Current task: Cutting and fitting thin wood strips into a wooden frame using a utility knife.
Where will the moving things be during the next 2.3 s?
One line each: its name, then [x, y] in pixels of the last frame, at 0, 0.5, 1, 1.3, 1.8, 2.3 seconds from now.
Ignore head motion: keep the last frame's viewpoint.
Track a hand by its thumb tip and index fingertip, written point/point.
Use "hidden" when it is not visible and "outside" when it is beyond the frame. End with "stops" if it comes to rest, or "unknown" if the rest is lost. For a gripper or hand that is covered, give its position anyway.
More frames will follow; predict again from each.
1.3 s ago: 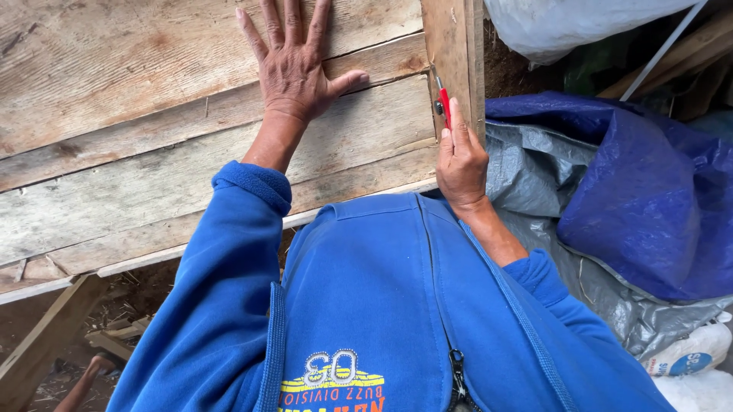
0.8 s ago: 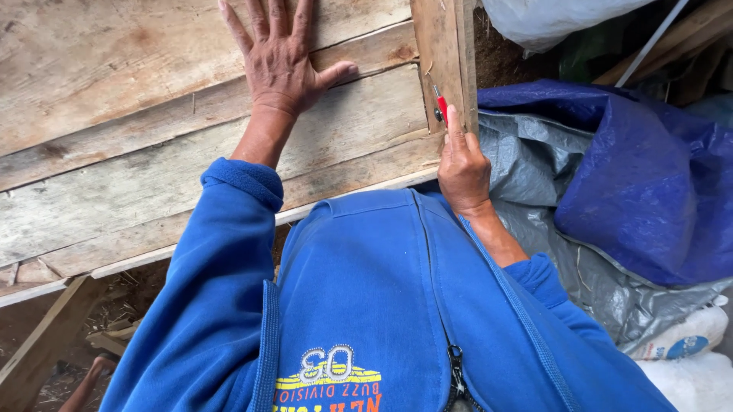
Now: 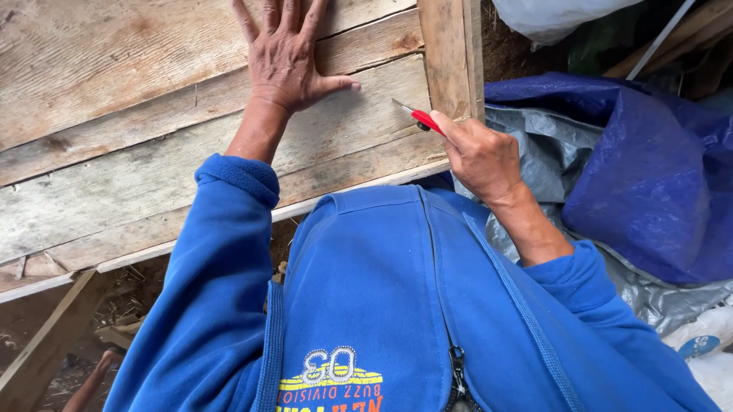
red utility knife: [426, 120] [426, 119] [440, 122] [455, 110] [377, 96] [354, 98]
left hand: [366, 90]/outside [361, 94]/outside [356, 95]/outside [353, 81]/outside [286, 152]/[236, 105] [290, 245]/[285, 236]
right hand: [452, 134]/[434, 111] [455, 130]/[437, 110] [450, 138]/[442, 112] [456, 130]/[456, 105] [386, 114]/[386, 104] [371, 116]/[372, 96]

